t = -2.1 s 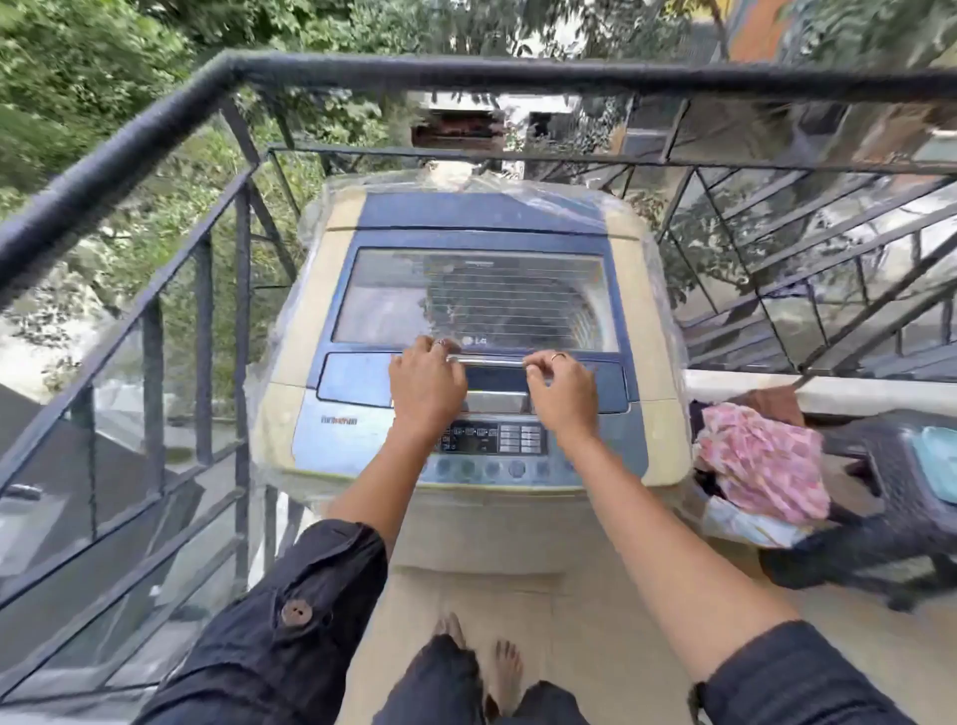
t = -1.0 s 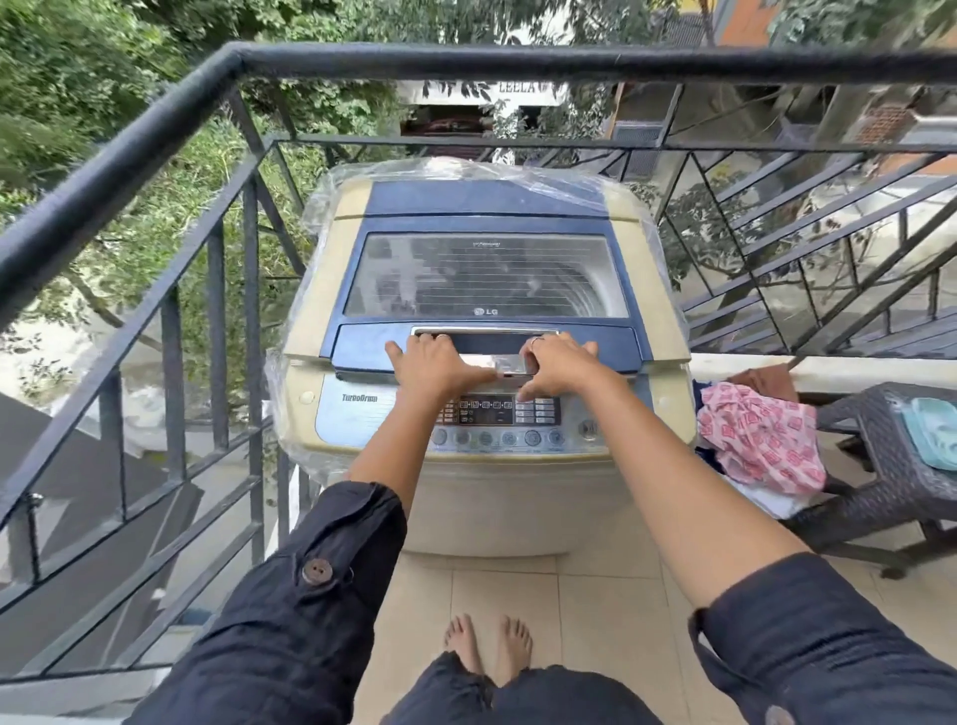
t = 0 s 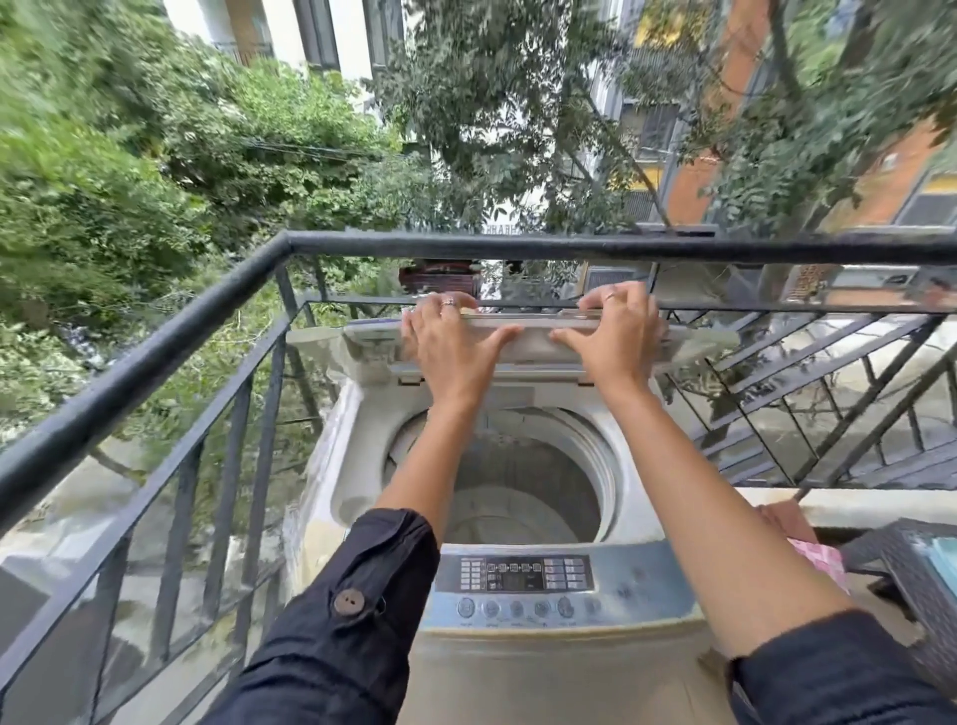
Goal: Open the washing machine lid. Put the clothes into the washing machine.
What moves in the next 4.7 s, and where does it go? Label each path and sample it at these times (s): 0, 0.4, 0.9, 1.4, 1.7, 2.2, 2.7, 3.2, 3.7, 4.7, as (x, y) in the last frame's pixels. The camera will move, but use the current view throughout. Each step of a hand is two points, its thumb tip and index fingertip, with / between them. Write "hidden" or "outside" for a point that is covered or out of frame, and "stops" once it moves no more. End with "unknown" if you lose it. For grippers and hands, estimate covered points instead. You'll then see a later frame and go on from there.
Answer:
washing machine lid with window: (516, 338) (511, 323) (500, 316) (494, 319) (494, 317) (494, 314) (470, 314) stops
pink patterned cloth: (819, 562) (819, 562) (819, 562) (819, 562) (819, 562) (819, 562) (819, 562) (819, 562) (819, 562) (801, 574)
left hand: (523, 317)/(475, 307) (511, 249)/(487, 264) (475, 236)/(465, 241) (470, 235)/(467, 233) (469, 239)/(462, 244) (488, 267)/(474, 255) (549, 295)/(546, 294) (722, 355)/(728, 357) (847, 438)/(845, 440) (788, 544)/(763, 555)
right hand: (549, 328)/(583, 308) (573, 258)/(580, 269) (569, 231)/(578, 202) (561, 236)/(571, 198) (563, 241)/(578, 197) (551, 263)/(586, 216) (618, 303)/(638, 272) (777, 373)/(773, 366) (917, 439)/(905, 436) (801, 572)/(818, 579)

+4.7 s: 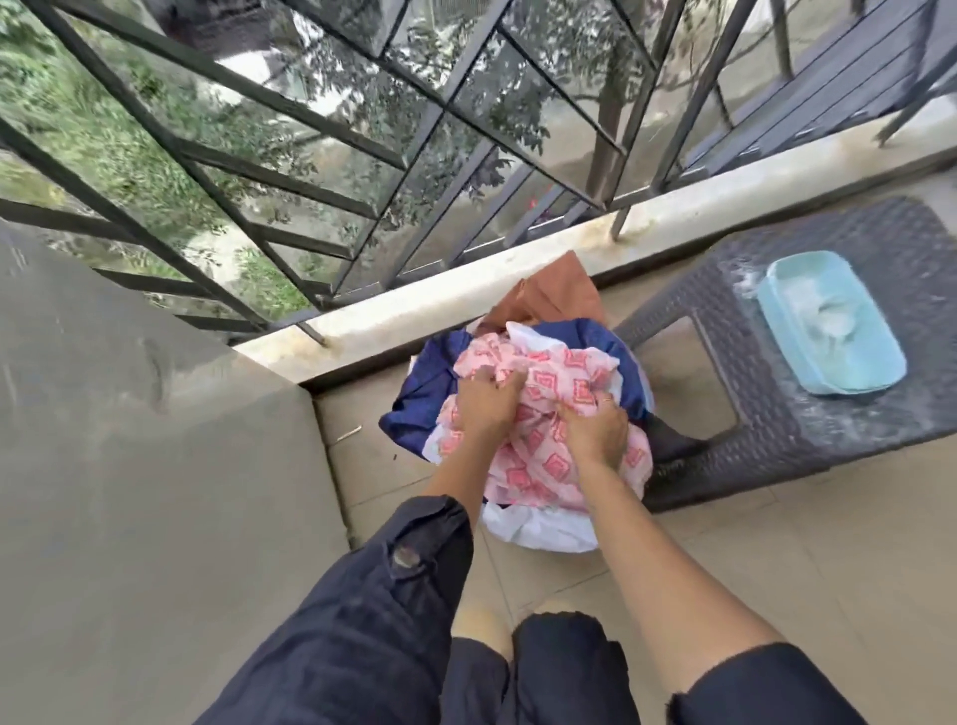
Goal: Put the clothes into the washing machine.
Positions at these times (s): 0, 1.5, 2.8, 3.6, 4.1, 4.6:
pink patterned cloth: (541, 419) hidden outside stops
white cloth: (538, 523) (538, 523) (538, 523) (538, 523) (538, 523) (550, 424)

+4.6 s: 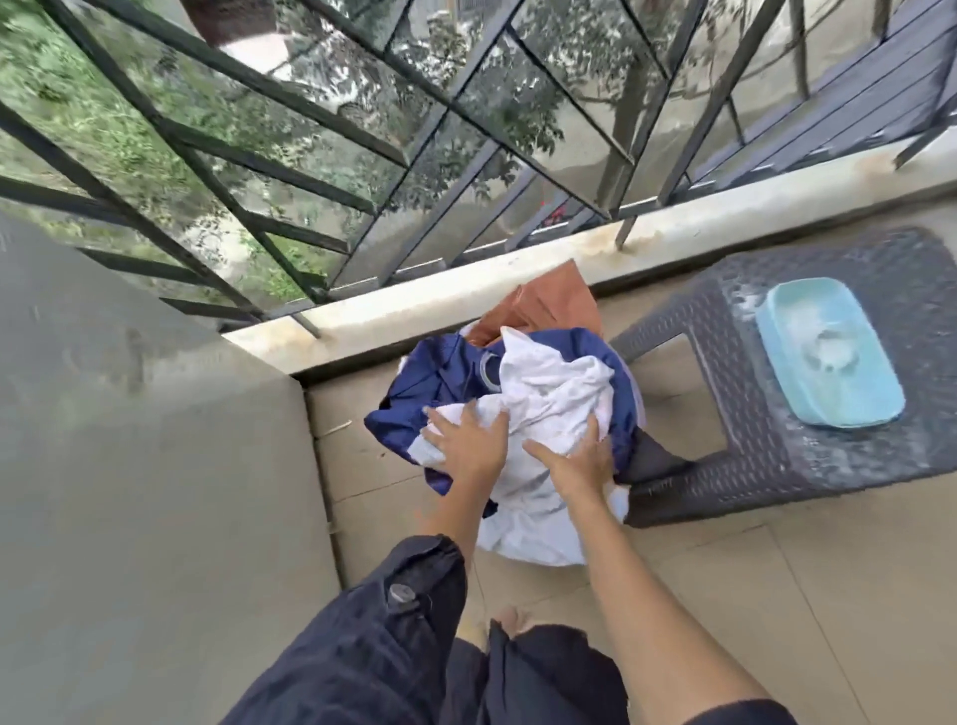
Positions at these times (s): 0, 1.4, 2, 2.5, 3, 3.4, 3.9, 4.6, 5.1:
blue curtain with metal rings: (441, 381) (441, 381) (441, 381) (441, 381) (441, 381) (441, 381) (441, 381) (525, 415) (528, 415)

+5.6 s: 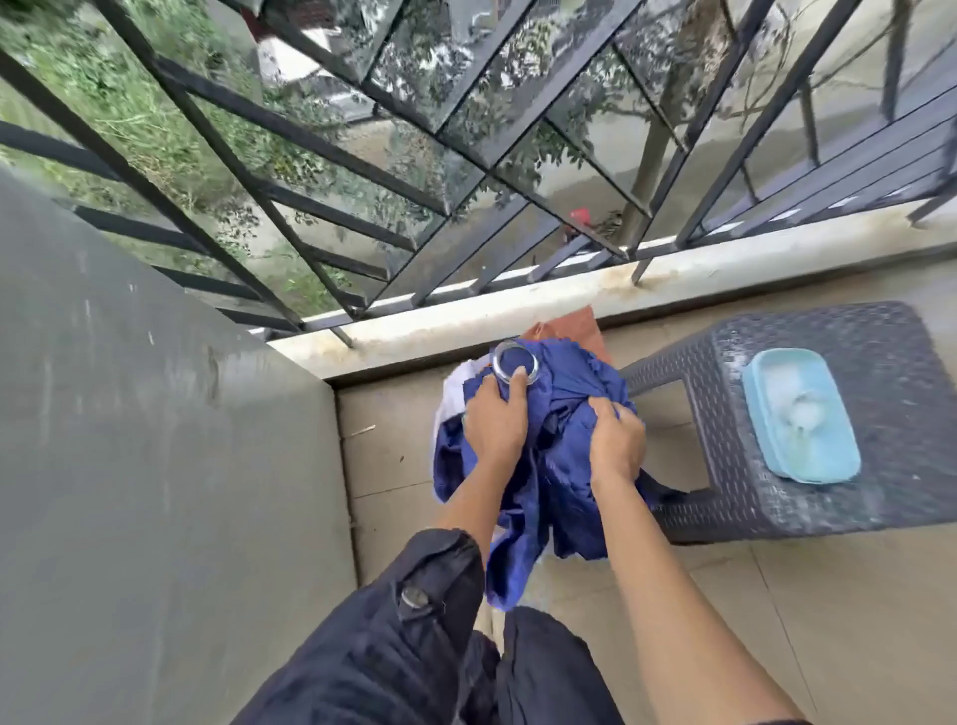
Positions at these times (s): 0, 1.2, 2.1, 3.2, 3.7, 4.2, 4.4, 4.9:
blue curtain with metal rings: (550, 441) outside outside outside stops

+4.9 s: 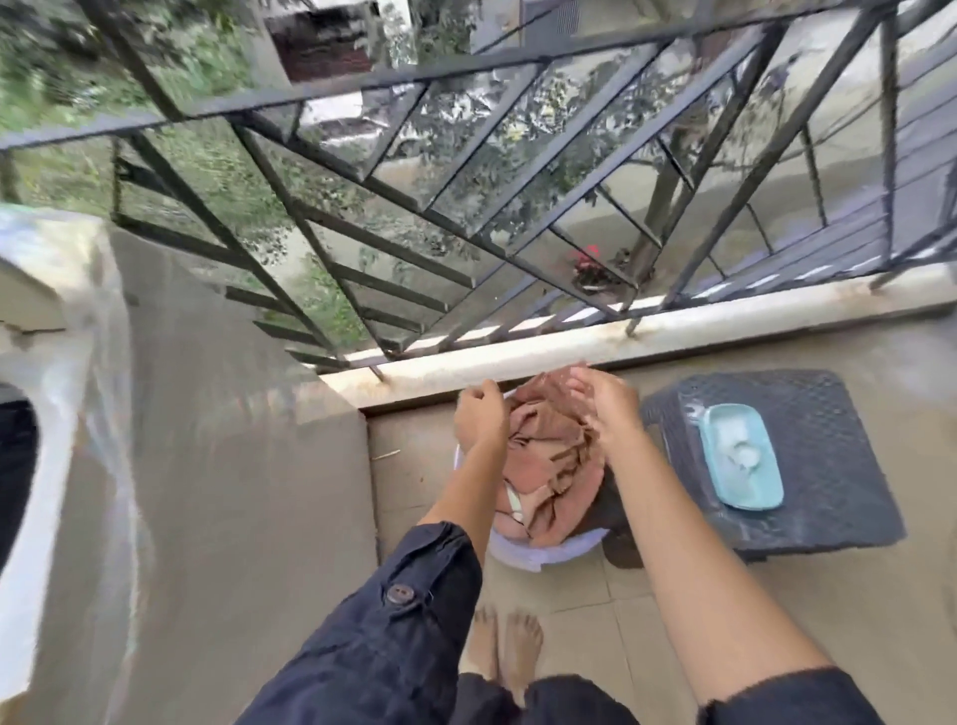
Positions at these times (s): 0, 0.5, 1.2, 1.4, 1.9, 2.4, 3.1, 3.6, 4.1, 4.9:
rust-brown cloth: (547, 460) (544, 452) (555, 451) (560, 438) (564, 405) (532, 341) (151, 285) outside outside (42, 499)
left hand: (485, 387)/(492, 399) (522, 418)/(490, 427) (528, 443)/(529, 441) (524, 426)/(527, 422) (510, 395)/(514, 396) (433, 325)/(455, 368) outside outside outside outside
right hand: (574, 372)/(569, 370) (565, 439)/(574, 441) (562, 436)/(564, 440) (570, 422)/(574, 425) (585, 377)/(587, 402) (580, 306)/(604, 344) outside/(106, 292) outside outside outside

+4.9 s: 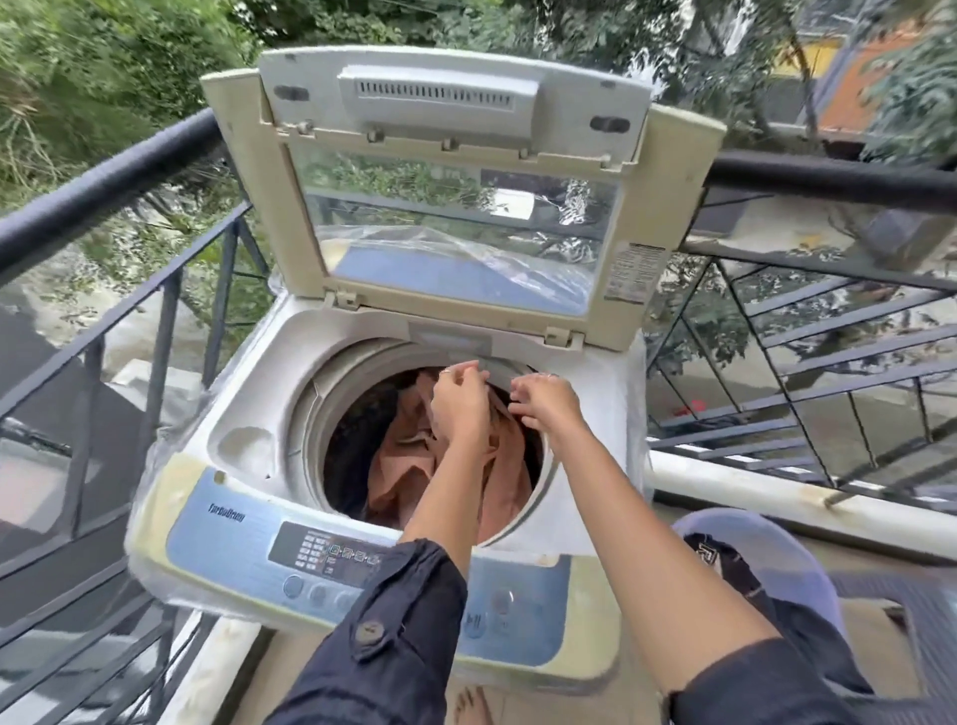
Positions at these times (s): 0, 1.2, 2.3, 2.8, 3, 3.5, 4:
black garment with white print: (721, 568) (721, 568) (719, 583) (797, 572) (845, 562) (943, 518) (792, 424)
left hand: (472, 371)/(485, 365) (807, 492)/(805, 494) (708, 552)/(695, 557) (771, 519)/(776, 536) (811, 498)/(815, 516) (880, 415)/(895, 454) (728, 320)/(728, 353)
right hand: (514, 384)/(509, 387) (876, 521)/(871, 523) (714, 580)/(716, 593) (817, 545)/(793, 553) (862, 528)/(835, 534) outside/(927, 458) (812, 335)/(783, 360)

